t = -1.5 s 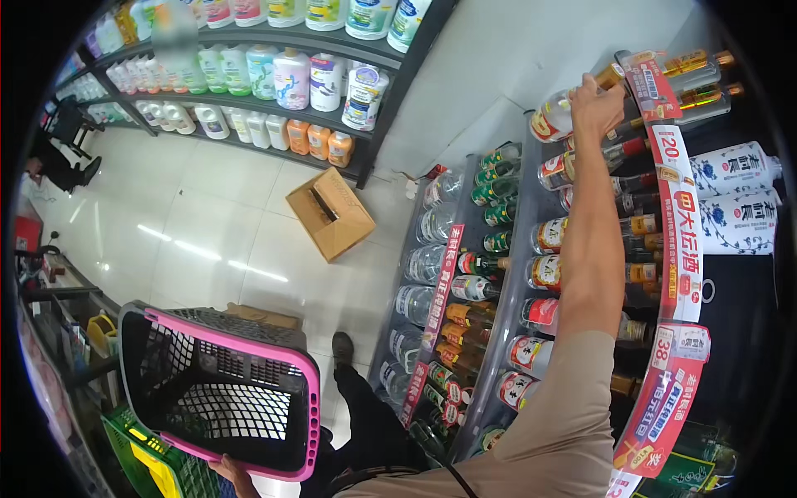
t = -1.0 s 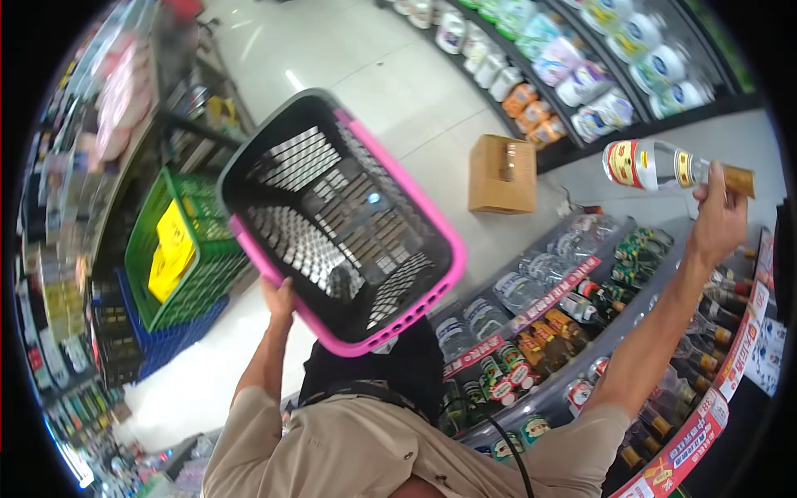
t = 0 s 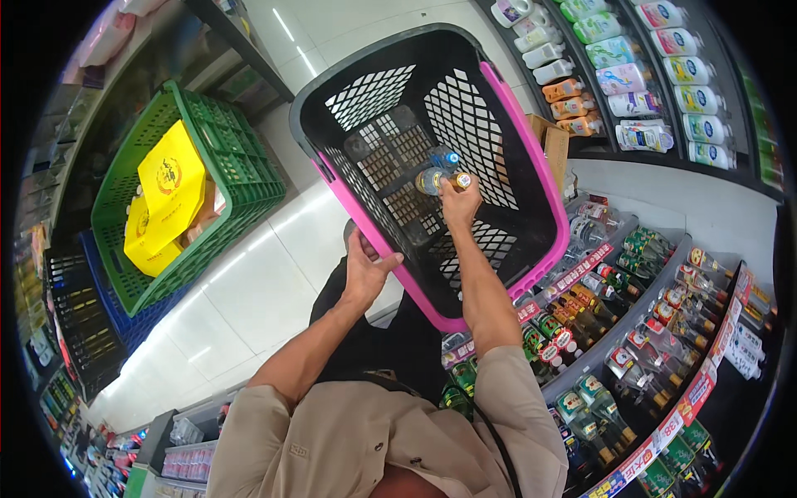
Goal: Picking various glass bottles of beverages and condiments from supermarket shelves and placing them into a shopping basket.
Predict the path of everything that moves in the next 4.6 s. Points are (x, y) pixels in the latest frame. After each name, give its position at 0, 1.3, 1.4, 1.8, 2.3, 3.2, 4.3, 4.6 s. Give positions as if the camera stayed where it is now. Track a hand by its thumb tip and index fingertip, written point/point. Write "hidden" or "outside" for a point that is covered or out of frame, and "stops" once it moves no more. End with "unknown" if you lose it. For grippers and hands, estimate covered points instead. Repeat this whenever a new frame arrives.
left hand: (399, 257)/(368, 226) (402, 269)/(379, 239) (400, 269)/(375, 240) (398, 259)/(381, 235) (374, 246)/(365, 220) (352, 250)/(340, 226) (327, 253)/(322, 248) (340, 250)/(335, 247)
right hand: (444, 180)/(454, 178) (432, 176)/(444, 172) (429, 176)/(443, 171) (446, 209)/(453, 202) (641, 278)/(642, 276) (705, 304)/(708, 322) (704, 278)/(698, 285) (704, 284)/(699, 292)

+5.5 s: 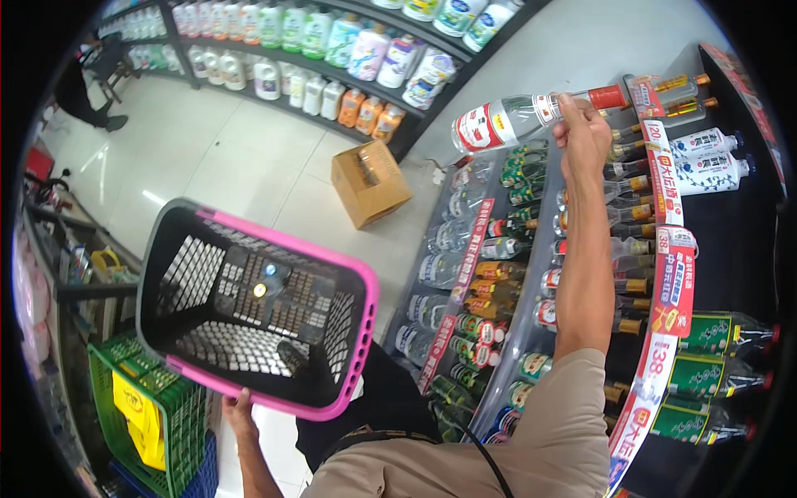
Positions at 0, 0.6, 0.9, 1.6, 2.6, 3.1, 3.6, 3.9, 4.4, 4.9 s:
clear bottle with red cap and red-white label: (526, 118) (239, 340) (247, 332) (260, 309) stops
left hand: (244, 390)/(238, 388) (251, 381)/(239, 374) (251, 383)/(239, 374) (257, 390)/(243, 378) (259, 391)/(243, 376) (252, 386)/(236, 374) (225, 383)/(202, 365) (275, 373)/(259, 351) (332, 361)/(322, 341) (332, 356)/(320, 341)
right hand: (562, 98)/(559, 101) (258, 329)/(252, 305) (252, 335)/(254, 319) (266, 314)/(268, 301) (269, 312)/(271, 298) (287, 332)/(290, 318) (373, 300)/(380, 289) (551, 217)/(556, 223) (610, 167)/(630, 191) (607, 162)/(609, 182)

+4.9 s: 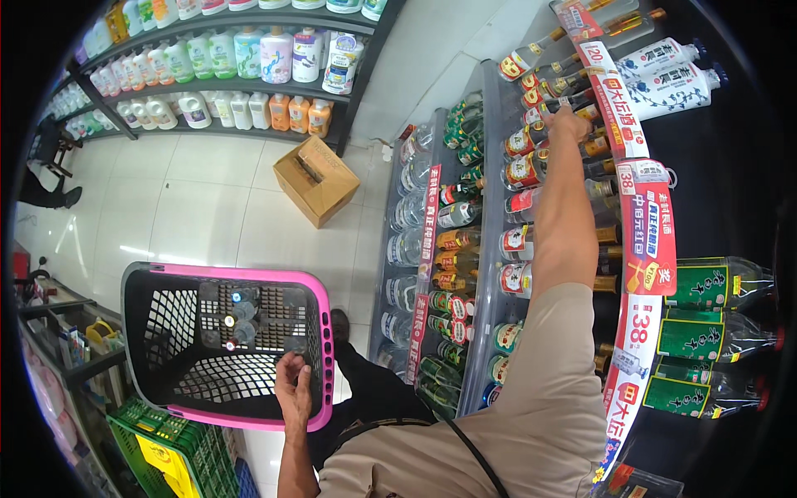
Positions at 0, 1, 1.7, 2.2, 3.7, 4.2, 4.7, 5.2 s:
clear bottle with orange cap and orange label: (536, 134) (534, 104) (213, 360) (234, 373) (237, 355) (246, 351) stops
left hand: (306, 368)/(294, 355) (305, 373)/(292, 359) (263, 405)/(249, 387) (252, 415)/(240, 400) (239, 376)/(231, 366) (240, 375)/(237, 366) stops
right hand: (561, 101)/(569, 123) (555, 74)/(573, 86) (218, 325)/(221, 305) (235, 379)/(232, 366) (239, 372)/(235, 359) (245, 370)/(243, 356) stops

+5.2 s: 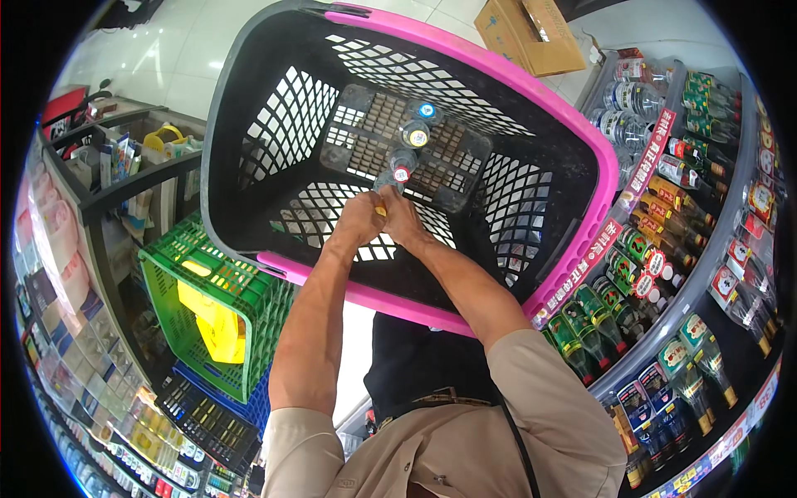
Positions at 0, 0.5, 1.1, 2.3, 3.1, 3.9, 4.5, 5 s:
clear bottle with pale gold cap and pink-red label: hidden hidden hidden (763, 246) (763, 246) (772, 251) hidden (362, 186)
left hand: (380, 219)/(380, 206) (381, 217)/(376, 204) (375, 213)/(368, 198) (418, 270)/(418, 247) (476, 273)/(475, 254) (464, 278)/(460, 256) (559, 298)/(554, 246) (391, 204)/(372, 133)
right hand: (372, 213)/(383, 195) (370, 213)/(379, 196) (415, 233)/(411, 215) (752, 260)/(753, 262) unknown

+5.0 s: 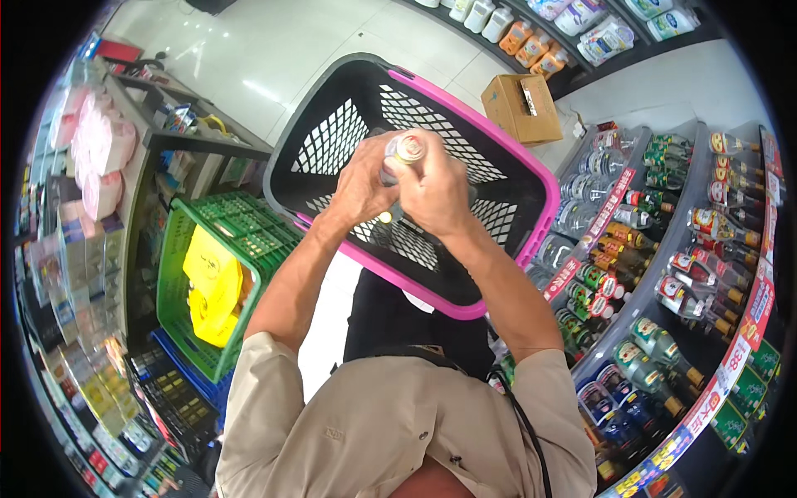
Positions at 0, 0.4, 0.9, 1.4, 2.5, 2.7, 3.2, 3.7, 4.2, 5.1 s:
clear bottle with pale gold cap and pink-red label: (398, 158) (369, 147) (390, 145) (399, 146) (413, 149) (388, 145) (403, 145) stops
left hand: (407, 182)/(406, 139) (378, 158)/(377, 137) (393, 154)/(395, 141) (397, 152)/(403, 142) (399, 157)/(403, 138) (385, 164)/(389, 144) (373, 168)/(373, 154) (395, 203)/(397, 190) (416, 229)/(416, 213) (454, 265)/(455, 244)
right hand: (392, 159)/(407, 137) (360, 149)/(369, 135) (384, 145)/(392, 135) (394, 147)/(401, 139) (384, 161)/(411, 149) (371, 178)/(384, 167) (463, 268)/(468, 257) (547, 303)/(549, 297) (695, 297)/(698, 321) (707, 299)/(699, 321)

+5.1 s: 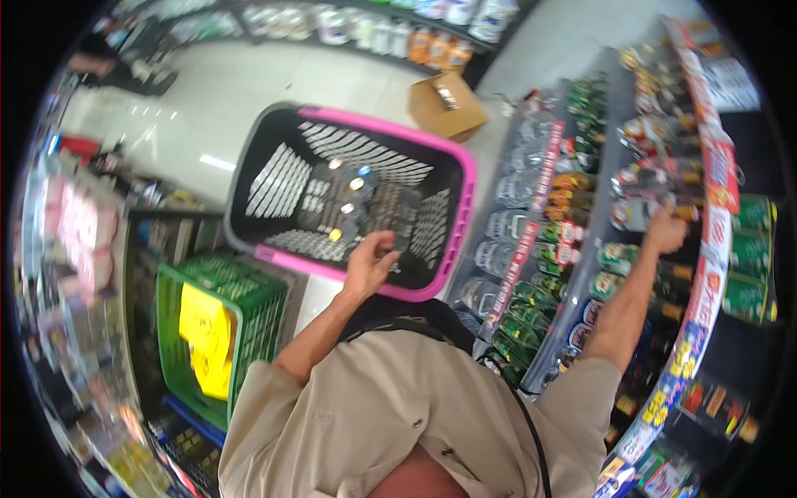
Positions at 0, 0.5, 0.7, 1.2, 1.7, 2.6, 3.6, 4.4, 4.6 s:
clear bottle with gold cap and white-red label: (645, 215) (614, 217) (521, 211) (395, 199) (394, 193) (390, 190) stops
left hand: (397, 255)/(392, 237) (403, 264)/(401, 244) (407, 253)/(405, 229) (393, 222)/(385, 208) (390, 215)/(385, 203) (387, 214)/(384, 198) (380, 228)/(383, 224) (411, 244)/(415, 231) (442, 248)/(447, 234)
right hand: (668, 199)/(672, 226) (645, 218)/(652, 216) (541, 208)/(552, 194) (391, 199)/(401, 191) (389, 194)/(398, 187) (383, 194)/(393, 186) (388, 228)/(395, 218) (631, 269)/(650, 285) (650, 254)/(669, 282)

